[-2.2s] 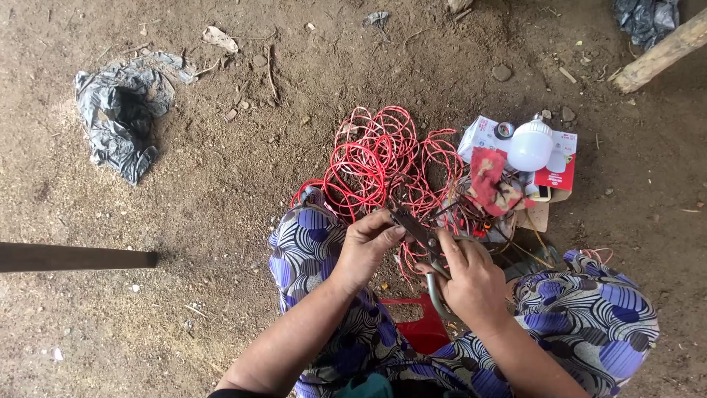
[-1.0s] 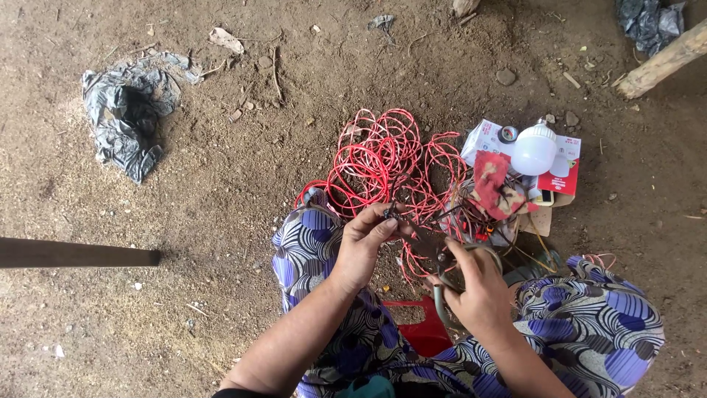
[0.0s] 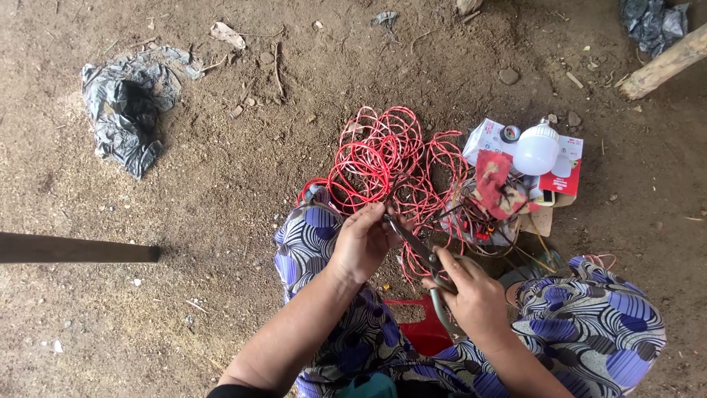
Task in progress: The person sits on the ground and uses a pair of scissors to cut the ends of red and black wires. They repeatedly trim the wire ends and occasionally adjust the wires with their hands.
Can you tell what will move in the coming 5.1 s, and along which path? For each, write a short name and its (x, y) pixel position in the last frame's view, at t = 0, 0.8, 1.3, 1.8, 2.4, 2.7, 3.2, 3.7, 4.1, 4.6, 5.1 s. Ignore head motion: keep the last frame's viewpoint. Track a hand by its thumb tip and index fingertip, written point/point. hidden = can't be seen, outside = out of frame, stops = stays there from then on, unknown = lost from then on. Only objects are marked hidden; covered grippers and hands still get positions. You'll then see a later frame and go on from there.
large scissors with green handles: (434, 269) (434, 277) (429, 281) (422, 280) (417, 270) (421, 267) (434, 291) (433, 296) (432, 293) (428, 293) (427, 290)
black wire: (387, 216) (389, 219) (395, 211) (398, 213) (395, 209) (396, 209) (394, 216) (399, 221) stops
left hand: (383, 207)/(388, 212) (383, 211)/(389, 215) (393, 223)/(396, 204) (400, 227)/(398, 210) (398, 222)/(396, 202) (399, 221)/(396, 205) (399, 229)/(392, 211) (404, 232)/(402, 220) (404, 233)/(402, 221) (405, 233)/(404, 223) (409, 232)/(407, 228)
right hand: (426, 284)/(439, 249) (424, 295)/(432, 261) (431, 300)/(416, 275) (407, 297)/(418, 274) (398, 282)/(425, 247) (404, 275)/(427, 245) (478, 341)/(413, 281) (490, 312)/(406, 303) (491, 308)/(406, 301) (472, 322)/(403, 291) (452, 329)/(405, 285)

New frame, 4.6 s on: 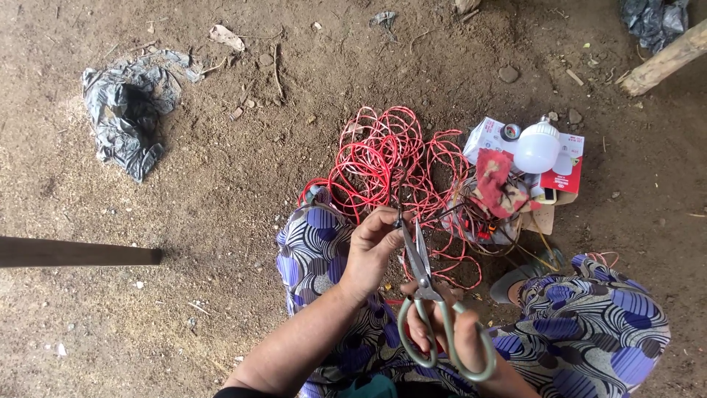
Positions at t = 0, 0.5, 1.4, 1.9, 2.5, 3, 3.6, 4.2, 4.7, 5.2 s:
large scissors with green handles: (426, 291) (425, 288) (439, 291) (441, 292) (438, 294) (432, 294) (434, 289) (449, 283) stops
right hand: (471, 319)/(402, 290) (451, 326)/(404, 283) (474, 313)/(415, 293) (473, 306)/(416, 299) (485, 307)/(415, 308) (480, 304)/(409, 307) (471, 301)/(409, 296) (438, 302)/(453, 260) (433, 300)/(451, 262) (430, 294)/(450, 262)

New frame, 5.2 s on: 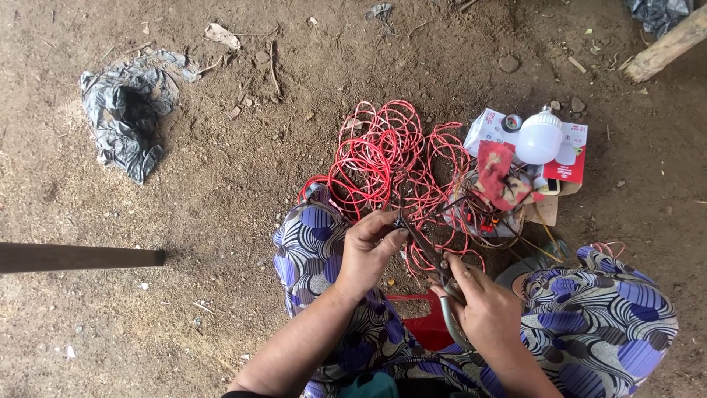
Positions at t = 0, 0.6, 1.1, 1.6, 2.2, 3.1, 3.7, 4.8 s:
large scissors with green handles: (445, 276) (449, 282) (449, 279) (449, 279) (447, 288) (450, 286) (452, 292) (447, 290)
left hand: (405, 233)/(404, 216) (405, 234)/(405, 217) (407, 234)/(409, 217) (408, 233)/(410, 217) (408, 236)/(408, 220) (392, 216)/(399, 212) (409, 235)/(415, 210) (409, 236)/(419, 217)
right hand: (431, 290)/(451, 257) (421, 312)/(443, 251) (432, 306)/(449, 250) (436, 300)/(453, 254) (442, 299)/(431, 275) (451, 278)/(432, 275) (456, 287)/(441, 297) (448, 308)/(426, 282)

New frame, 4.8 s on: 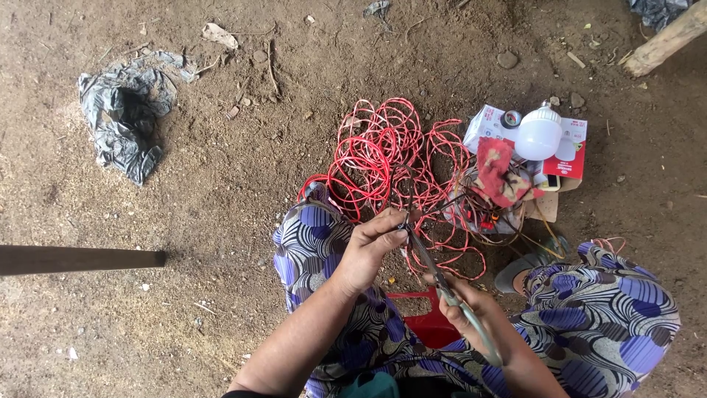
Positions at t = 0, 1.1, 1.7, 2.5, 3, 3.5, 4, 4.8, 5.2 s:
black wire: (407, 224) (406, 224) (406, 226) (407, 227) (403, 225) (405, 225) (414, 216) stops
left hand: (406, 234)/(416, 214) (406, 234)/(411, 217) (405, 234)/(415, 218) (406, 237)/(413, 226) (400, 222)/(398, 220) (402, 221)/(402, 221) (409, 218)/(405, 217) (415, 229)/(407, 203) (405, 219)/(405, 202)
right hand: (447, 306)/(424, 280) (444, 312)/(446, 269) (438, 314)/(445, 266) (442, 313)/(435, 279) (442, 311)/(440, 284) (433, 304)/(418, 284) (432, 295)/(415, 278) (477, 331)/(426, 287) (459, 317)/(426, 276)

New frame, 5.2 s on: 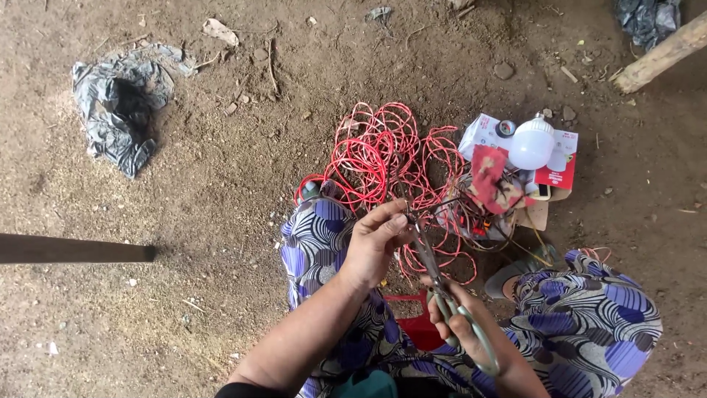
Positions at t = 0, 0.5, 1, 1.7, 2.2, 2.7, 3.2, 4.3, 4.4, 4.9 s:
large scissors with green handles: (441, 290) (445, 290) (455, 295) (451, 294) (451, 296) (456, 297) (454, 298) (481, 325) (492, 332) (548, 332)
black wire: (411, 217) (416, 222) (424, 219) (425, 222) (434, 226) (438, 228) (437, 222) (451, 253) (453, 263) (474, 278)
left hand: (403, 220)/(404, 204) (402, 224)/(415, 213) (423, 241)/(423, 239) (422, 241)/(424, 241) (427, 246)/(427, 242) (429, 248)/(432, 247) (426, 243)/(435, 223) (431, 255)/(455, 242) (434, 267)/(458, 252) (451, 271)/(483, 265)
right hand: (455, 317)/(422, 277) (467, 320)/(423, 279) (483, 326)/(428, 288) (478, 322)/(427, 289) (470, 332)/(429, 285) (490, 323)/(428, 296) (482, 311)/(428, 306) (512, 342)/(456, 340) (526, 343)/(470, 349) (562, 326)/(533, 352)

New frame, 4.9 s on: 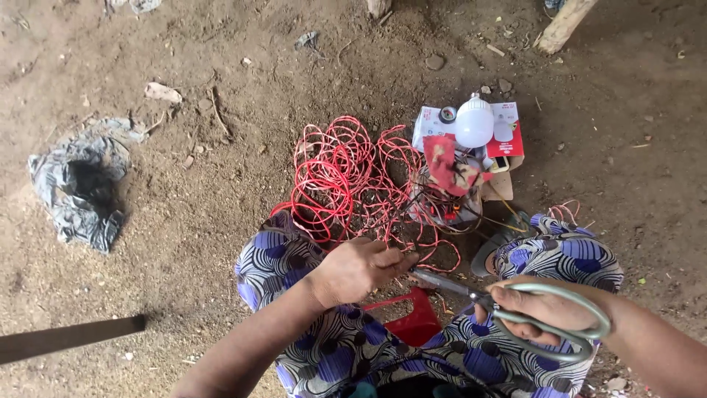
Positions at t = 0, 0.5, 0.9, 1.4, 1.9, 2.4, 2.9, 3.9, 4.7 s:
large scissors with green handles: (486, 301) (430, 281) (415, 284) (454, 305) (469, 314) (425, 314) (413, 306) (401, 285) (414, 278)
black wire: (411, 269) (387, 224) (380, 226) (394, 258) (399, 272) (378, 257) (371, 236) (379, 215) (372, 215)
left hand: (390, 268)/(415, 254) (383, 235)/(388, 239) (376, 243)/(381, 226) (380, 261)/(398, 246) (372, 272)/(403, 265) (371, 262)/(381, 256) (366, 253)/(373, 243) (372, 238)/(374, 225) (363, 231)/(366, 221)
right hand: (494, 291)/(480, 323) (456, 309)/(410, 286) (444, 288)/(397, 295) (476, 300)/(440, 318) (500, 291)/(465, 343) (456, 293)/(424, 334) (441, 283)/(415, 324) (440, 288)/(382, 298) (471, 268)/(402, 294)

